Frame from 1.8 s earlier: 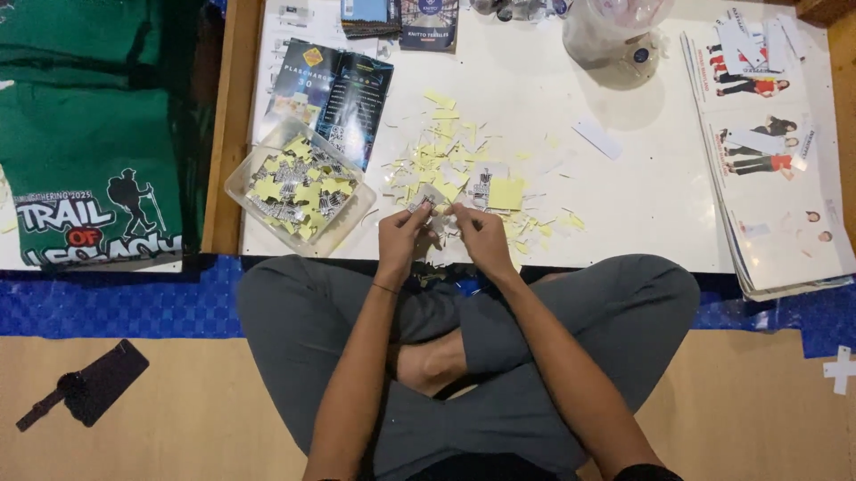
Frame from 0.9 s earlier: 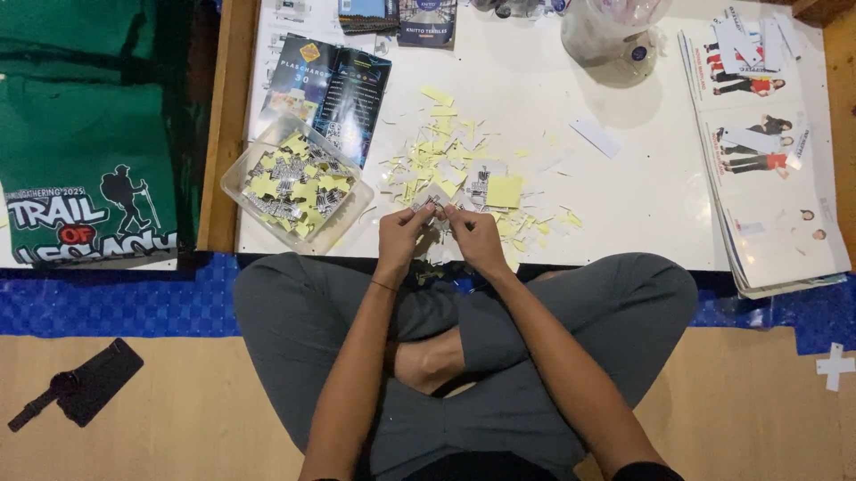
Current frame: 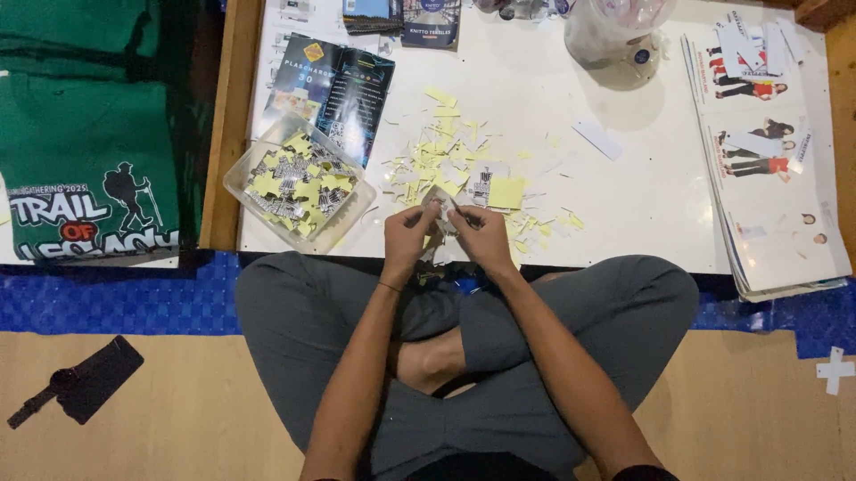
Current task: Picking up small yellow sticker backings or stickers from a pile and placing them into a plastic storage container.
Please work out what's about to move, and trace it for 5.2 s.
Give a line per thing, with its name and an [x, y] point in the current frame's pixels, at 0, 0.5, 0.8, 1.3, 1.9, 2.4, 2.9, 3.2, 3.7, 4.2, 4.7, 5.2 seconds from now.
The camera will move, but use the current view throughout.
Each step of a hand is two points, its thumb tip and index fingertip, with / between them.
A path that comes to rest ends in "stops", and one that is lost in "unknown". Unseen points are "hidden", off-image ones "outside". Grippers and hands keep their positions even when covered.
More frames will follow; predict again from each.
small black-and-white printed sticker: [436, 200] [431, 195] [436, 199] [437, 198] [436, 198] [436, 212] [444, 212] [446, 212] [449, 215] [441, 217] stops
left hand: [439, 204]/[442, 217] [431, 203]/[435, 209] [437, 207]/[440, 212] [436, 207]/[441, 210] [435, 206]/[439, 210] [444, 210]/[440, 198] [443, 211]/[432, 203] [444, 213]/[434, 199] [447, 217]/[438, 202] [450, 218]/[443, 202] [442, 211]/[432, 204] [443, 211]/[433, 208]
right hand: [447, 212]/[445, 213] [458, 203]/[456, 233] [452, 210]/[458, 240] [451, 210]/[457, 238] [447, 207]/[453, 235] [448, 219]/[448, 215] [466, 202]/[449, 209] [464, 205]/[454, 224] [464, 201]/[464, 232] [454, 205]/[450, 206] [454, 207]/[445, 228] [455, 207]/[452, 229]

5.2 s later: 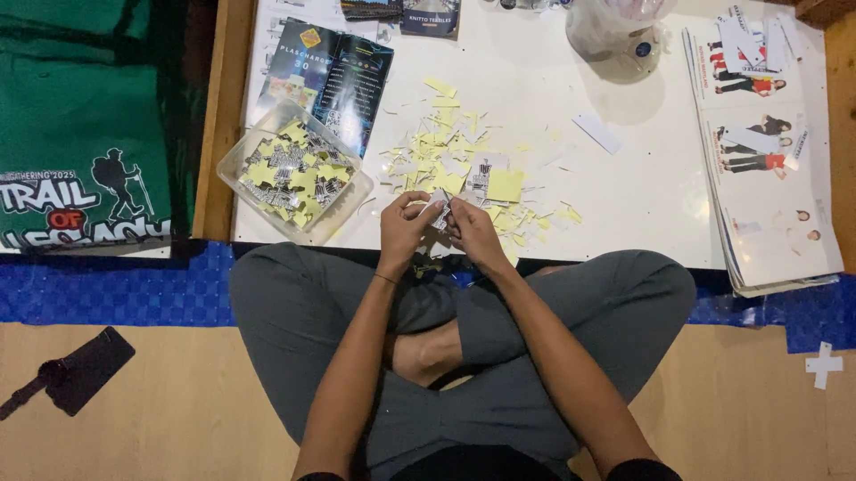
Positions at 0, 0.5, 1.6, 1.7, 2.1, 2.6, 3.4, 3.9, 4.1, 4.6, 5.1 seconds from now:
right hand: [454, 199]/[450, 221] [454, 199]/[448, 220] [459, 199]/[445, 197] [459, 196]/[442, 198] [458, 199]/[442, 213] [452, 199]/[440, 208] [453, 202]/[441, 201] [449, 202]/[436, 208] [451, 202]/[438, 206] [447, 201]/[440, 222] [447, 198]/[441, 215]

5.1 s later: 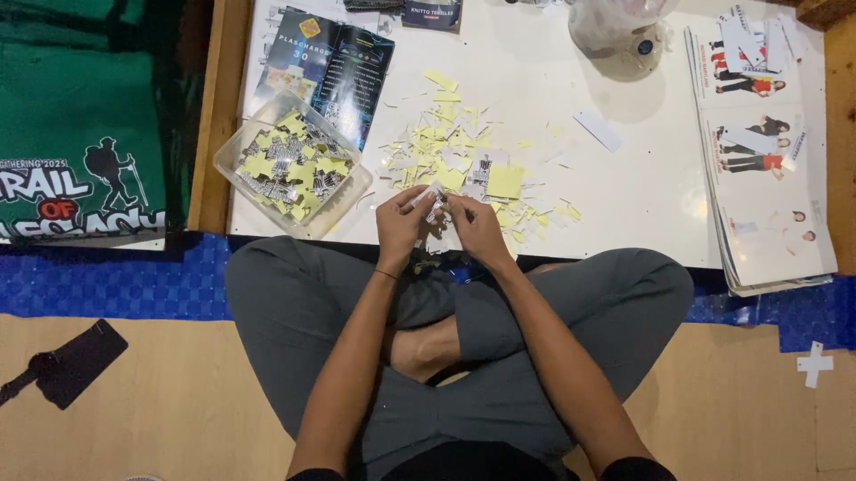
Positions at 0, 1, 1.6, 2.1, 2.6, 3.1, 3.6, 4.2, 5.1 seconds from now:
small dark thread snips: [444, 199] [445, 199] [448, 201] [465, 195] [449, 197] [448, 201] [447, 201] [447, 203] [447, 208]
left hand: [434, 194]/[426, 186] [438, 197]/[430, 189] [441, 199]/[434, 187] [443, 199]/[439, 195] [433, 195]/[436, 204] [435, 195]/[435, 211] [435, 197]/[437, 209] [435, 196]/[433, 212] [441, 204]/[434, 223]
right hand: [448, 193]/[441, 210] [447, 197]/[436, 209] [451, 199]/[441, 210] [453, 195]/[450, 203] [454, 193]/[453, 229] [451, 197]/[453, 231] [450, 194]/[450, 232] [445, 196]/[460, 232] [446, 203]/[449, 231]

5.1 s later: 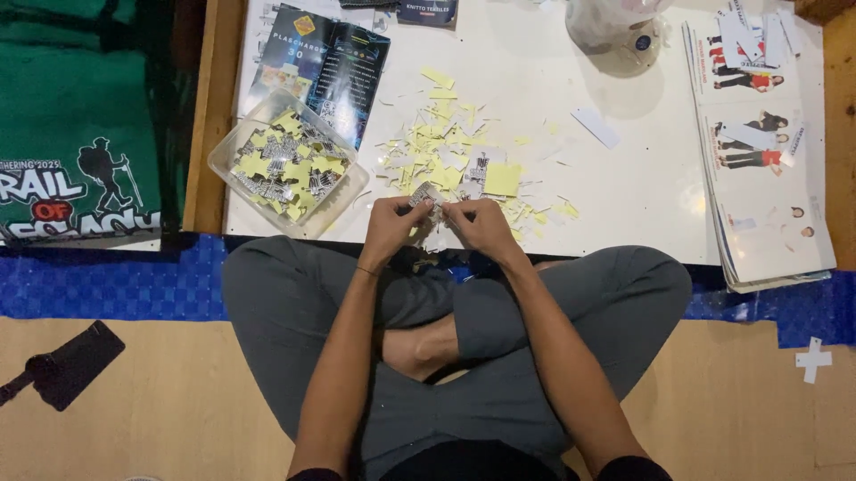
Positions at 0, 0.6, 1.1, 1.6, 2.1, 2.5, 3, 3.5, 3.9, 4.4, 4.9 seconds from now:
small black-and-white printed sticker: [427, 198] [442, 190] [434, 182] [437, 188] [438, 190] [439, 189] [439, 189] [444, 195] [448, 191] [452, 188] [437, 194]
small dark thread snips: [444, 207] [461, 197] [456, 190] [444, 205] [444, 204] [444, 205] [445, 206] [458, 197] stops
left hand: [438, 202]/[432, 222] [430, 193]/[433, 199] [420, 191]/[423, 190] [422, 196]/[428, 196] [421, 196]/[428, 196] [422, 197]/[428, 197] [428, 198]/[431, 199] [439, 199]/[442, 199] [450, 206]/[445, 202] [452, 208]/[449, 209] [442, 200]/[438, 192]
right hand: [443, 202]/[446, 230] [446, 200]/[446, 208] [465, 192]/[449, 195] [439, 201]/[448, 226] [443, 202]/[453, 227] [442, 199]/[452, 228] [442, 198]/[441, 220] [442, 197]/[442, 197] [447, 193]/[447, 198] [452, 189]/[450, 199] [441, 191]/[452, 210]

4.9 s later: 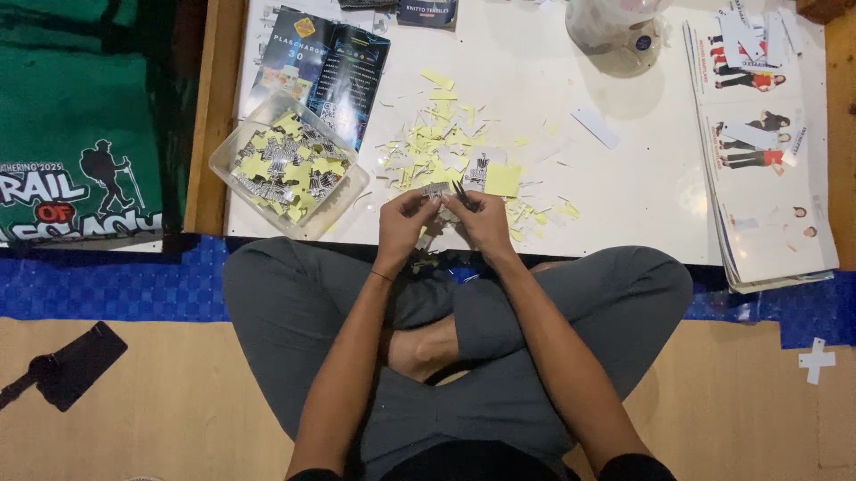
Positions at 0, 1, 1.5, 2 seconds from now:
small dark thread snips: [461, 195] [444, 201] stops
left hand: [441, 200]/[437, 192] [425, 193]/[429, 207] [428, 194]/[433, 205] [434, 192]/[438, 202]
right hand: [440, 192]/[451, 210] [440, 193]/[454, 232] stops

